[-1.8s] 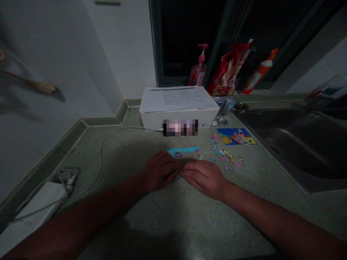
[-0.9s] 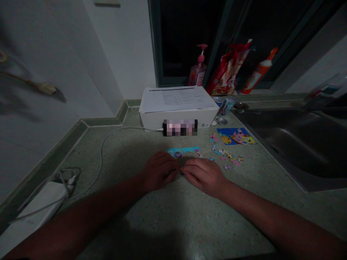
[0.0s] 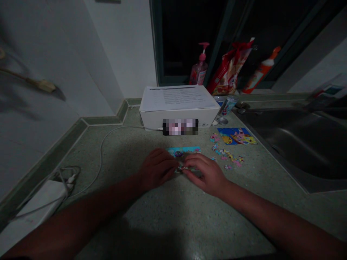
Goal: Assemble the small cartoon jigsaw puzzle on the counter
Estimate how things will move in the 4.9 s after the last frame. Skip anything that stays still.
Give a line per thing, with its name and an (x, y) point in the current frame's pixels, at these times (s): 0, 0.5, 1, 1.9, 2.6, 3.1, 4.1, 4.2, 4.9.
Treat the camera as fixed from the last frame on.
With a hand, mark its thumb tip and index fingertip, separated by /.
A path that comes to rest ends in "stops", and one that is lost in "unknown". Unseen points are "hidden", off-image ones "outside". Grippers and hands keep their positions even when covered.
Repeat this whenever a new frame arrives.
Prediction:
left hand: (176, 166)/(178, 167) (176, 171)/(183, 169) (177, 171)/(182, 169) (161, 148)/(165, 142) (161, 148)/(166, 143) (161, 149)/(166, 143) (161, 150)/(166, 143) (161, 150)/(166, 143) (160, 159)/(169, 160)
right hand: (185, 170)/(181, 167) (185, 174)/(179, 168) (185, 175)/(181, 170) (175, 164)/(172, 161) (175, 165)/(172, 164) (175, 165)/(171, 164) (175, 163)/(169, 164) (177, 163)/(169, 164) (190, 159)/(178, 157)

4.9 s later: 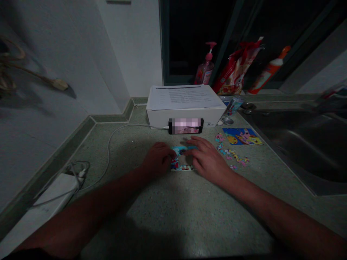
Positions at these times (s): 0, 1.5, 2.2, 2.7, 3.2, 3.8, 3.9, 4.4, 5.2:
left hand: (166, 157)/(174, 158) (167, 153)/(173, 142) (167, 154)/(173, 144) stops
right hand: (195, 157)/(183, 155) (216, 152)/(204, 148) (212, 153)/(201, 149) (212, 153)/(201, 148) (224, 150)/(217, 150) (220, 159)/(217, 158) stops

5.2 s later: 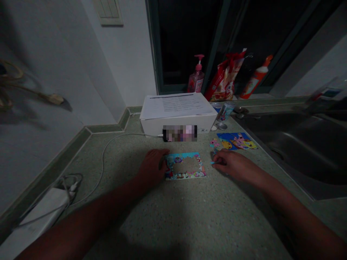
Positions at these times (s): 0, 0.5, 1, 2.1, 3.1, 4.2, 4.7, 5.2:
small blue jigsaw piece: (213, 163) (211, 163) (210, 163) (201, 160) (187, 179) (185, 185) (185, 188) (204, 159)
left hand: (162, 163)/(169, 153) (162, 163)/(169, 154) (162, 163)/(170, 154) (168, 162)/(171, 160) (180, 190)/(188, 185) (184, 189)/(183, 188) (185, 190)/(182, 190) (183, 189)/(183, 189)
right hand: (216, 164)/(214, 165) (214, 165)/(215, 165) (213, 165)/(214, 165) (203, 159)/(201, 159) (189, 184)/(188, 182) (189, 190)/(188, 186) (190, 192)/(187, 189) (208, 161)/(205, 161)

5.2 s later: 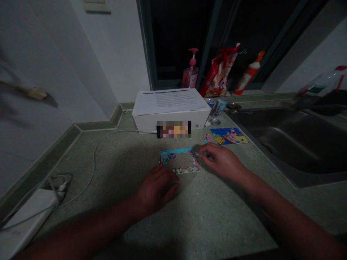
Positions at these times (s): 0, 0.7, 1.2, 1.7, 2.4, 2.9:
small blue jigsaw piece: (197, 154) (204, 157) stops
left hand: (176, 184)/(177, 184) (174, 186)/(179, 187) (173, 186)/(179, 187) (167, 173)/(171, 174) stops
right hand: (201, 155)/(198, 156) (208, 158)/(204, 158) (207, 155)/(204, 157) (219, 151)/(217, 156) (225, 152)/(220, 154) (209, 150)/(204, 147)

